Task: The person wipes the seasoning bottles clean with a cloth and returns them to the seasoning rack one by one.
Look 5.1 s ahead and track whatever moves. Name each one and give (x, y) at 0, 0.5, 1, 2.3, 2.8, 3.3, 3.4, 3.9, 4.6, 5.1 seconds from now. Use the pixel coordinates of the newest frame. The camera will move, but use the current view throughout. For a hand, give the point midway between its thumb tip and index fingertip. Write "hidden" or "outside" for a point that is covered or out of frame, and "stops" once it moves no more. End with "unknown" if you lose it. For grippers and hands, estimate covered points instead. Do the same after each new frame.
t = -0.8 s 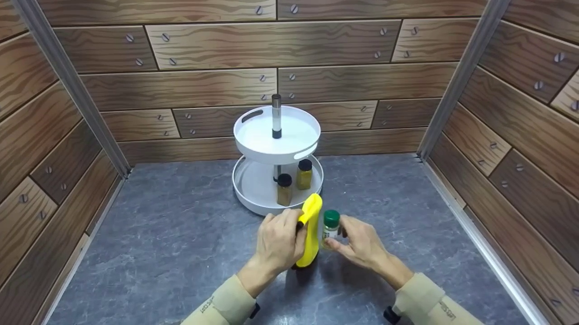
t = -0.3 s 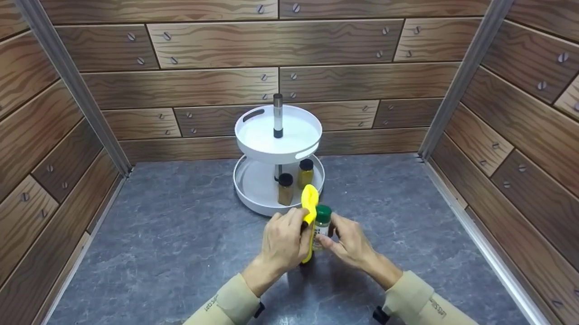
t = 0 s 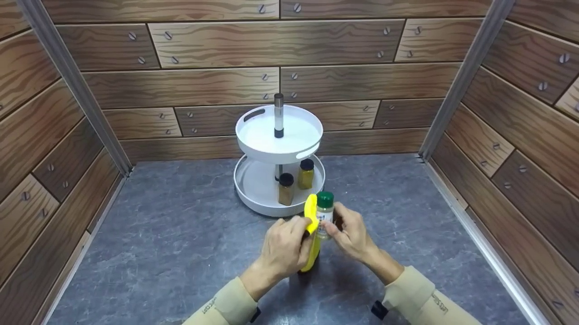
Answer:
yellow cloth with black edge: (311, 230) (311, 230) (310, 220) (303, 229) (283, 241) (249, 240) (244, 242) (227, 253) (234, 258) (234, 258)
green-capped seasoning bottle: (325, 213) (322, 215) (321, 218) (319, 210) (323, 212) (332, 219) (332, 219) (331, 218) (336, 208) (333, 175)
left hand: (318, 231) (316, 224) (316, 222) (309, 231) (283, 226) (242, 225) (235, 225) (208, 243) (215, 216) (257, 183)
right hand: (329, 219) (327, 222) (325, 224) (321, 217) (328, 219) (338, 227) (338, 227) (337, 226) (342, 215) (339, 184)

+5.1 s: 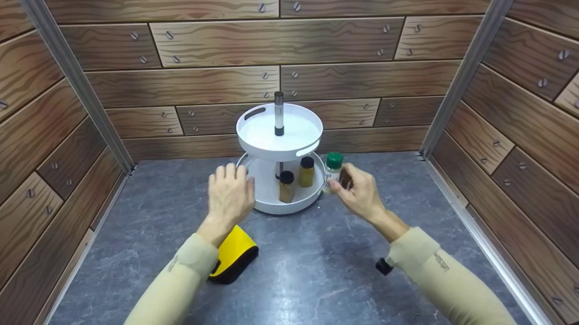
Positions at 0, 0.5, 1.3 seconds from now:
green-capped seasoning bottle: (333, 172) (322, 143) (300, 125)
left hand: (258, 181) (282, 162) (283, 157)
right hand: (339, 181) (330, 152) (310, 135)

